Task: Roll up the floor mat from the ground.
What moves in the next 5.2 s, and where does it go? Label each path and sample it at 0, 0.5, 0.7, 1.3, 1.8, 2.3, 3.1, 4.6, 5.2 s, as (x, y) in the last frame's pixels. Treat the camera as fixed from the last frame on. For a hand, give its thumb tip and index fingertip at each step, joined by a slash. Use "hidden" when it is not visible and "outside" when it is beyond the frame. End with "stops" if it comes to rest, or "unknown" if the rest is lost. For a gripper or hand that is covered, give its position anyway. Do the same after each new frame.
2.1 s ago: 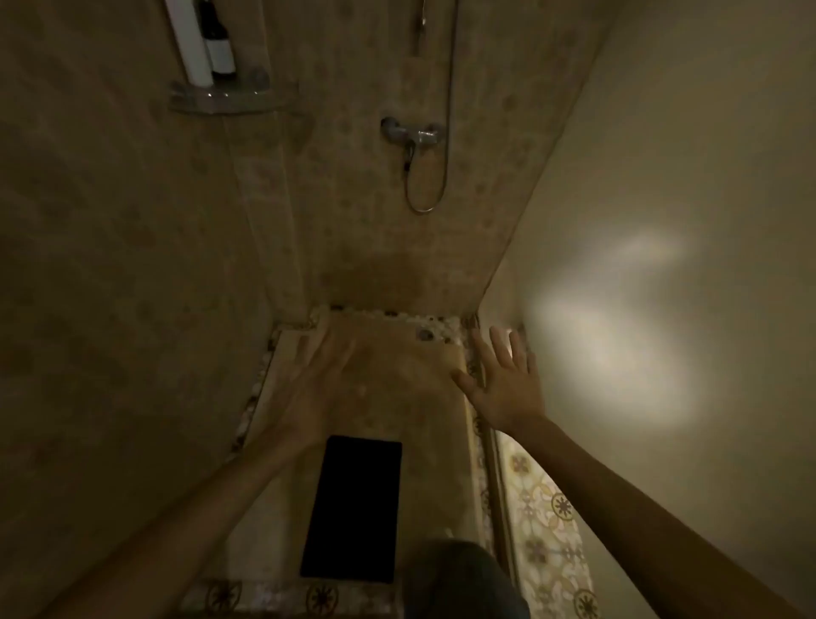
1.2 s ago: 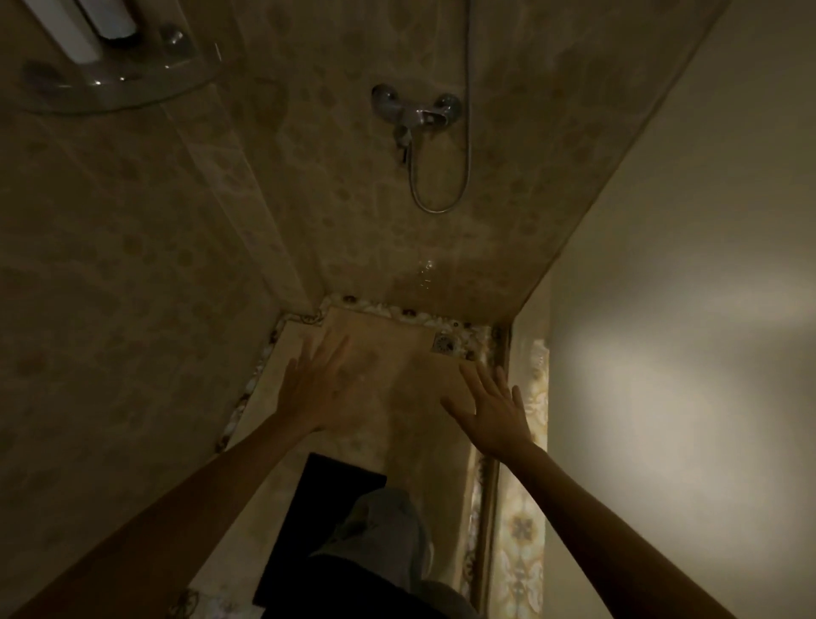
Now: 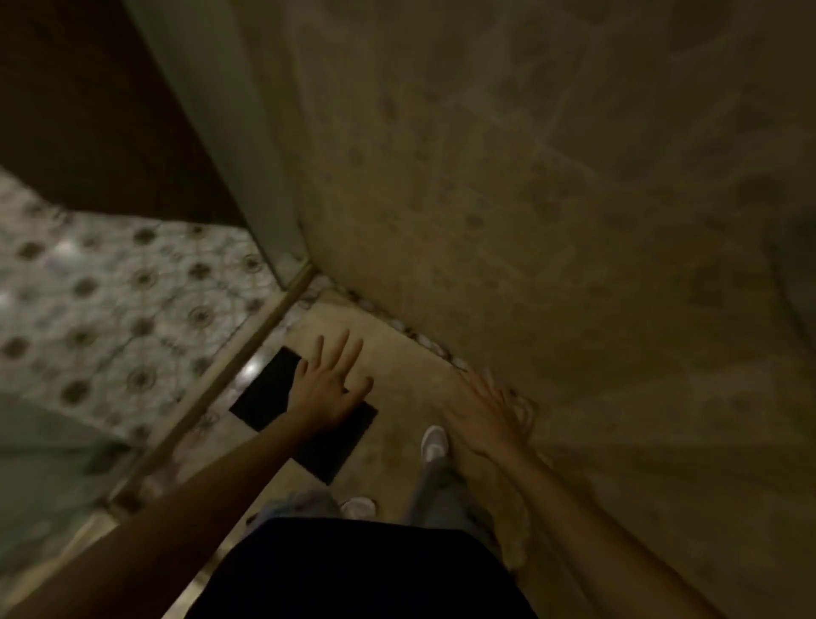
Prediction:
left hand: (374, 376)/(359, 337) (333, 466)/(293, 445) (317, 488)/(278, 470) (318, 472)/(286, 462) (345, 468)/(330, 452) (344, 462)/(333, 451) (334, 453)/(329, 443) (328, 446)/(327, 431) (326, 434)/(322, 432)
right hand: (438, 403)/(459, 363) (403, 410)/(395, 374) (392, 419)/(375, 386) (362, 419)/(344, 400) (366, 430)/(348, 423) (365, 427)/(359, 427) (354, 420)/(343, 423) (338, 422)/(332, 423) (331, 418)/(327, 416)

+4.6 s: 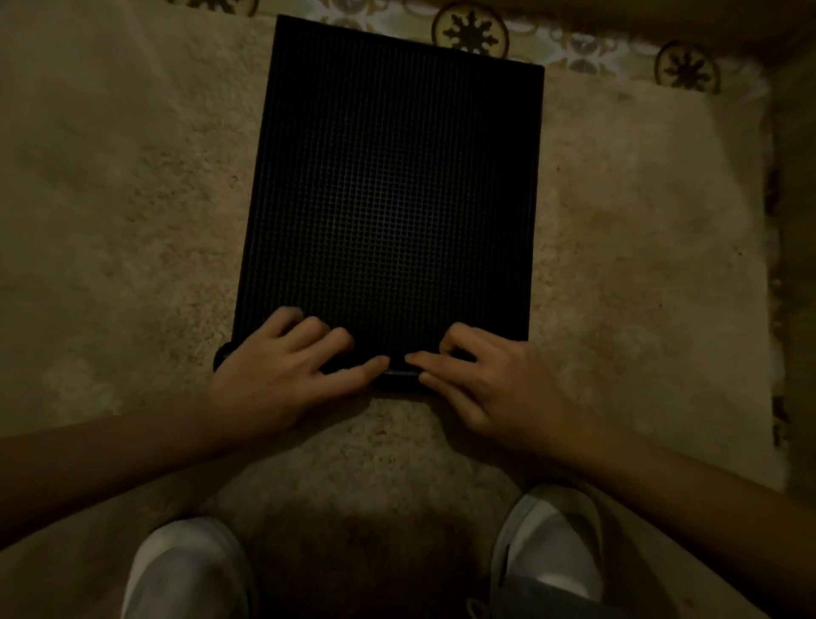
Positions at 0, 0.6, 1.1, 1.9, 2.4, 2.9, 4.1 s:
black rubber floor mat: (393, 211) (395, 206) (394, 198) (399, 180) (400, 170) (402, 163) (410, 132)
left hand: (336, 375)/(379, 345) (371, 350)/(372, 331) (382, 334)/(358, 307) (389, 270)/(359, 263) (390, 248)/(366, 246) (390, 206)/(370, 216) (398, 122)/(375, 130)
right hand: (429, 369)/(414, 345) (429, 336)/(425, 317) (447, 294)/(443, 284) (420, 248)/(434, 269) (428, 225)/(437, 242) (436, 202)/(448, 225) (440, 141)/(456, 154)

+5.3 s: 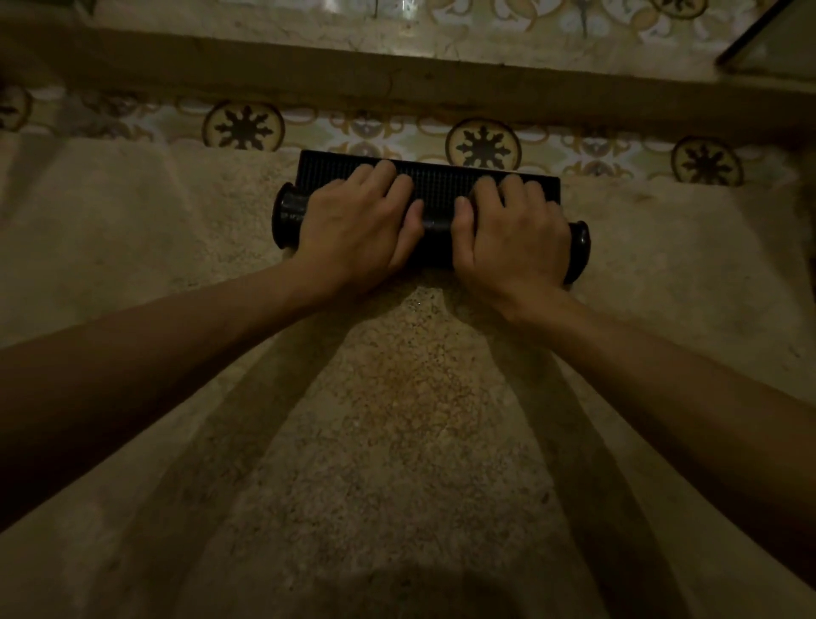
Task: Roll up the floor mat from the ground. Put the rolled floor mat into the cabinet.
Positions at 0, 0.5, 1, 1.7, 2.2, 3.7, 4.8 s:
black rubber floor mat: (432, 223) (437, 210) (435, 186) (431, 194) (432, 219) hidden hidden
left hand: (419, 198)/(393, 197) (431, 168)/(400, 167) (439, 147)/(400, 149) (402, 228)/(406, 154) (380, 260)/(395, 176) unknown
right hand: (464, 196)/(486, 202) (471, 190)/(492, 190) (443, 143)/(476, 154) (458, 235)/(491, 168) (466, 254)/(508, 194) unknown

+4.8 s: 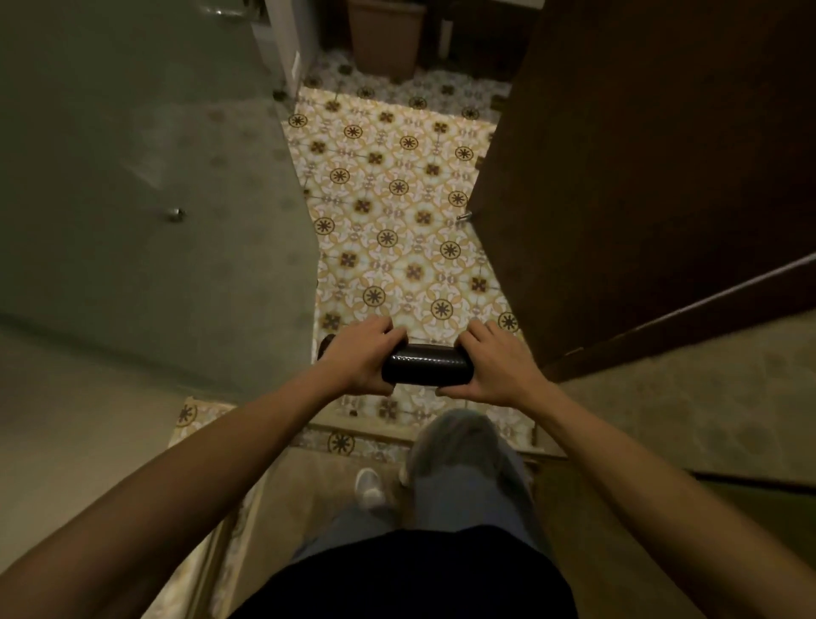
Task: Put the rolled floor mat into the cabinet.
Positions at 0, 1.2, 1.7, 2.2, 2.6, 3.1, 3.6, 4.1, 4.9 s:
black rubber floor mat: (418, 364) (397, 73) (348, 14) outside outside outside outside outside (214, 44)
left hand: (388, 390)/(397, 348) (385, 95)/(381, 79) (346, 36)/(335, 24) outside outside outside outside outside (212, 52)/(215, 44)
right hand: (441, 392)/(464, 354) (413, 80)/(420, 71) (365, 8)/(369, 14) outside outside outside outside outside (219, 48)/(228, 47)

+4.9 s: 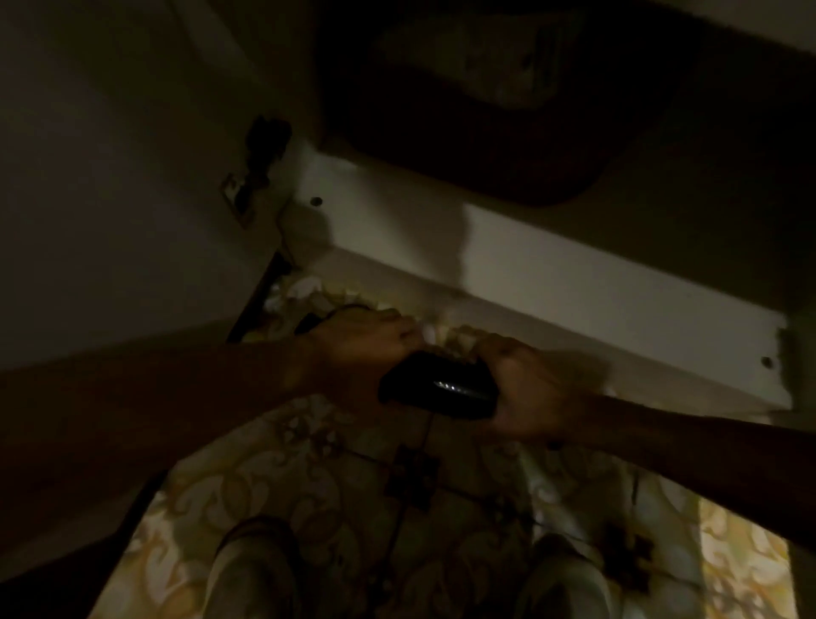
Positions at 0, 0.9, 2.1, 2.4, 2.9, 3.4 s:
black rubber floor mat: (427, 380) (421, 226) (427, 217) (425, 205) (430, 217) (445, 215)
left hand: (410, 415)/(420, 351) (385, 247)/(419, 182) (352, 228)/(394, 158) (357, 199)/(391, 146) (361, 248)/(399, 152) (409, 277)/(429, 154)
right hand: (455, 425)/(467, 359) (436, 264)/(456, 222) (473, 265)/(494, 195) (476, 250)/(487, 181) (479, 277)/(498, 182) (493, 291)/(519, 195)

